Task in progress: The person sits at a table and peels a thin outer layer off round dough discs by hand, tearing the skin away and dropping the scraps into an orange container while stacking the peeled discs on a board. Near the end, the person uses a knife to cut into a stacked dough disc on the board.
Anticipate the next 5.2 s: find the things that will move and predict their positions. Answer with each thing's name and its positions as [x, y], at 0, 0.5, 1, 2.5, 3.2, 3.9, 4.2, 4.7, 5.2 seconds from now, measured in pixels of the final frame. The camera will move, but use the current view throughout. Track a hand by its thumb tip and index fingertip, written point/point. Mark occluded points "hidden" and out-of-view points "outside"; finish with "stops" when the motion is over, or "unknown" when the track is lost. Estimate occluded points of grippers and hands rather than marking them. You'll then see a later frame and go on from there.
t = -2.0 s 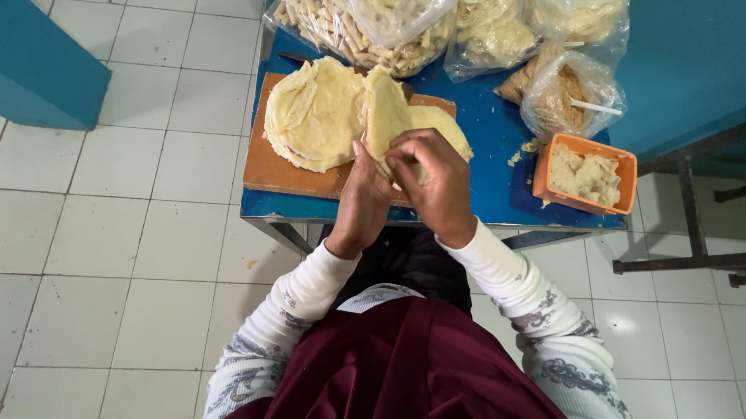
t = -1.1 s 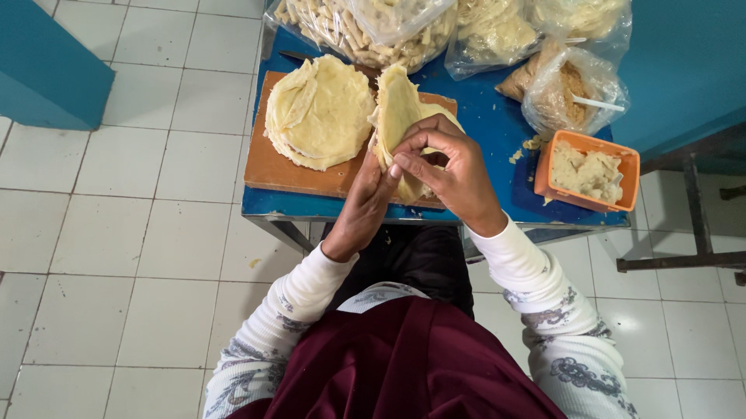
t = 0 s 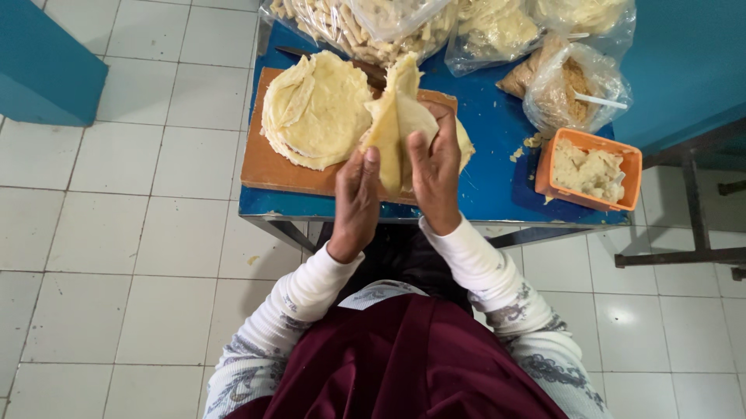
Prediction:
bunch of thin yellow dough wrappers: [390, 122] [368, 130] [352, 134] [376, 117] [389, 117] [380, 124] [403, 127] [400, 136] [363, 136]
thin round dough wrapper: [416, 130] [423, 139] [438, 153] [430, 138] stops
thin round dough wrapper: hidden hidden hidden hidden hidden [407, 137] [425, 140] [431, 142] [414, 147]
left hand: [372, 149]/[390, 132] [329, 135]/[355, 122] [298, 128]/[324, 109] [351, 138]/[383, 134] [390, 155]/[394, 131] [359, 141]/[382, 130] [394, 148]/[399, 126] [380, 145]/[392, 130] [320, 138]/[343, 118]
right hand: [416, 134]/[415, 111] [451, 121]/[432, 101] [486, 153]/[466, 142] [382, 152]/[388, 144] [391, 141]/[397, 140] [427, 122]/[419, 124] [455, 124]/[431, 112] [434, 124]/[422, 105] [452, 140]/[421, 129]

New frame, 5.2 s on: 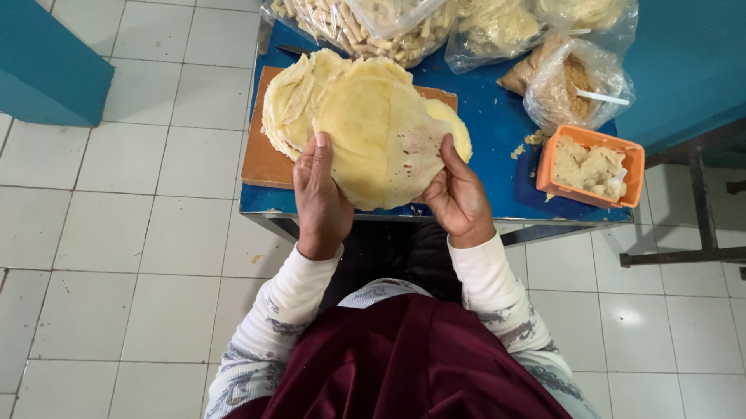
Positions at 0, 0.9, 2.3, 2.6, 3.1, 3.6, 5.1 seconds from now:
bunch of thin yellow dough wrappers: [364, 134] [302, 126] [374, 122] [378, 123] [386, 125] [375, 139] [305, 139]
thin round dough wrapper: [415, 145] [483, 155] [428, 134] [428, 134] [428, 134] hidden hidden
left hand: [321, 136]/[344, 116] [245, 146]/[262, 118] [344, 149]/[368, 124] [386, 160]/[377, 130] [380, 161]/[379, 132] [352, 145]/[369, 129] [260, 146]/[272, 130]
right hand: [453, 138]/[422, 127] [538, 139]/[522, 126] [372, 164]/[387, 138] [403, 151]/[396, 147] [402, 150]/[396, 152] [448, 130]/[431, 122] [424, 168]/[414, 149]

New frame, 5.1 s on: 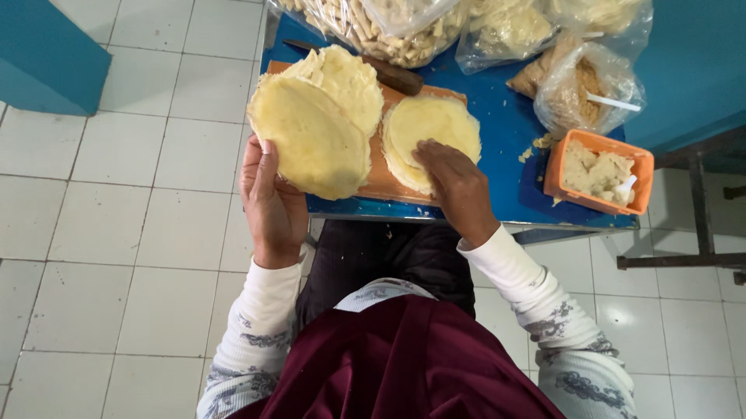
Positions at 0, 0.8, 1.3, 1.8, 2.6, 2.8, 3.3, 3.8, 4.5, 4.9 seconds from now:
bunch of thin yellow dough wrappers: [310, 136] [349, 137] [366, 139] [359, 144] [312, 137] [304, 141] [340, 136] [353, 121] [363, 126] [369, 132]
thin round dough wrapper: hidden hidden [390, 161] [399, 147] [486, 68] [433, 137] stops
left hand: [264, 143]/[277, 127] [340, 159]/[340, 156] [370, 162]/[352, 157] [347, 162]/[336, 147] [266, 146]/[255, 127] [262, 154]/[253, 135] [312, 151]/[299, 125] [361, 158]/[352, 145] [367, 157]/[353, 149] [380, 167]/[362, 159]
right hand: [429, 168]/[419, 149] [356, 169]/[367, 145] [404, 153]/[399, 154] [417, 144]/[393, 129] [483, 115]/[474, 107] [431, 164]/[420, 140] [416, 176]/[416, 146] [375, 162]/[378, 149] [390, 154]/[383, 157] [391, 152]/[387, 154]

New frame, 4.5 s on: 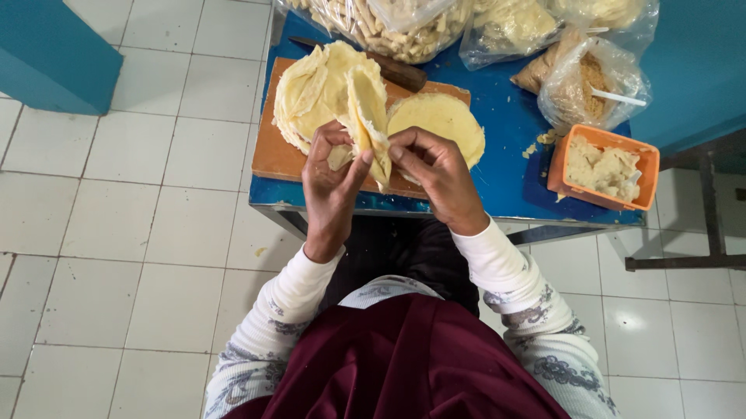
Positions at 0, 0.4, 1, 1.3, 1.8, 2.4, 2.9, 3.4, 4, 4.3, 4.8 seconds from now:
bunch of thin yellow dough wrappers: [367, 122] [373, 128] [377, 138] [376, 139] [376, 137] [366, 159] [443, 152] [464, 173] [447, 159] [421, 162] [387, 131]
thin round dough wrapper: hidden hidden hidden hidden hidden hidden hidden hidden hidden [452, 159] [420, 127]
left hand: [371, 152]/[357, 145] [383, 163]/[366, 154] [369, 158]/[363, 155] [374, 159]/[370, 145] [343, 160]/[331, 128] [364, 159]/[349, 138] [426, 166]/[418, 146] [452, 197]/[449, 195] [440, 197]/[436, 192] [402, 175]/[396, 171] [386, 132]/[368, 105]
right hand: [393, 150]/[387, 153] [395, 148]/[391, 150] [408, 142]/[398, 151] [406, 138]/[397, 136] [408, 123]/[400, 115] [410, 159]/[387, 155] [437, 187]/[452, 169] [460, 203]/[477, 191] [454, 194]/[465, 190] [471, 156]/[471, 159] [451, 115]/[430, 111]

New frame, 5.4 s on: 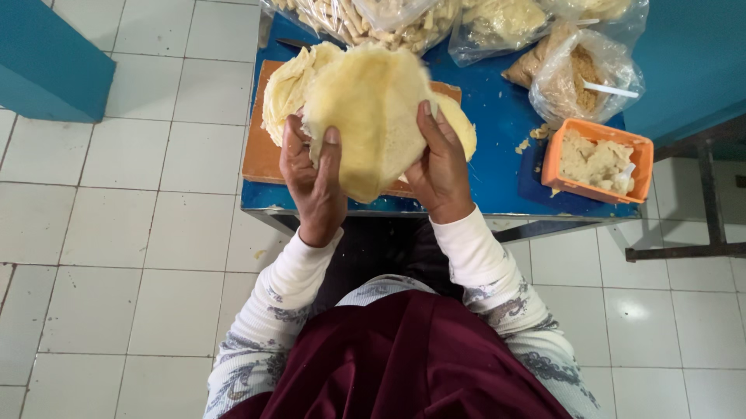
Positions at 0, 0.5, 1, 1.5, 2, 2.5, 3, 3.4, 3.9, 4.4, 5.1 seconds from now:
bunch of thin yellow dough wrappers: [352, 120] [337, 113] [277, 127] [316, 159] [348, 165] [344, 161] [343, 160] [329, 190] [344, 190] [376, 173] [383, 176]
thin round dough wrapper: [404, 116] [409, 136] [523, 136] [430, 131] [426, 133] [426, 133] [426, 133] [426, 133] hidden hidden hidden
thin round dough wrapper: hidden hidden hidden hidden hidden [382, 156] [426, 159] [533, 106] [428, 133] stops
left hand: [335, 131]/[320, 104] [295, 117]/[284, 91] [250, 123]/[238, 98] [298, 162]/[292, 147] [335, 174]/[336, 175] [352, 170]/[338, 164] [320, 173]/[291, 155] [325, 186]/[298, 150] [327, 195]/[310, 172] [357, 174]/[357, 169] [382, 180]/[371, 170]
right hand: [429, 104]/[411, 83] [451, 133]/[429, 120] [556, 136]/[543, 122] [423, 167]/[410, 139] [384, 195]/[385, 140] [403, 153]/[385, 138] [474, 160]/[467, 159] [573, 117]/[552, 106] [438, 181]/[419, 151] [374, 202]/[382, 159] [412, 166]/[402, 168]

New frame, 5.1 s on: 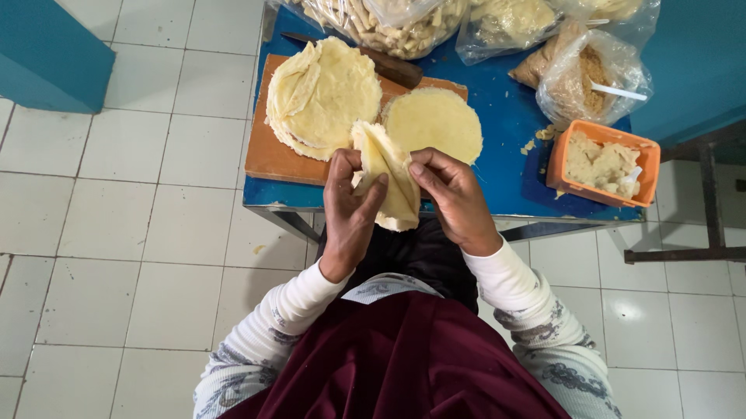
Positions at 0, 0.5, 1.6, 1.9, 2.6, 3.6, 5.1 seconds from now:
bunch of thin yellow dough wrappers: [386, 175] [390, 175] [390, 184] [385, 180] [386, 183] [356, 137] [294, 148]
thin round dough wrapper: hidden hidden hidden hidden hidden [403, 123] [429, 122]
left hand: [385, 179]/[374, 168] [397, 185]/[376, 177] [390, 193]/[379, 192] [401, 202]/[385, 192] [383, 196]/[378, 186] [331, 136]/[323, 112] [243, 139]/[257, 116]
right hand: [415, 165]/[406, 167] [421, 170]/[415, 172] [419, 190]/[406, 186] [408, 197]/[404, 200] [423, 176]/[408, 158] [418, 118]/[405, 111] [440, 151]/[425, 132]

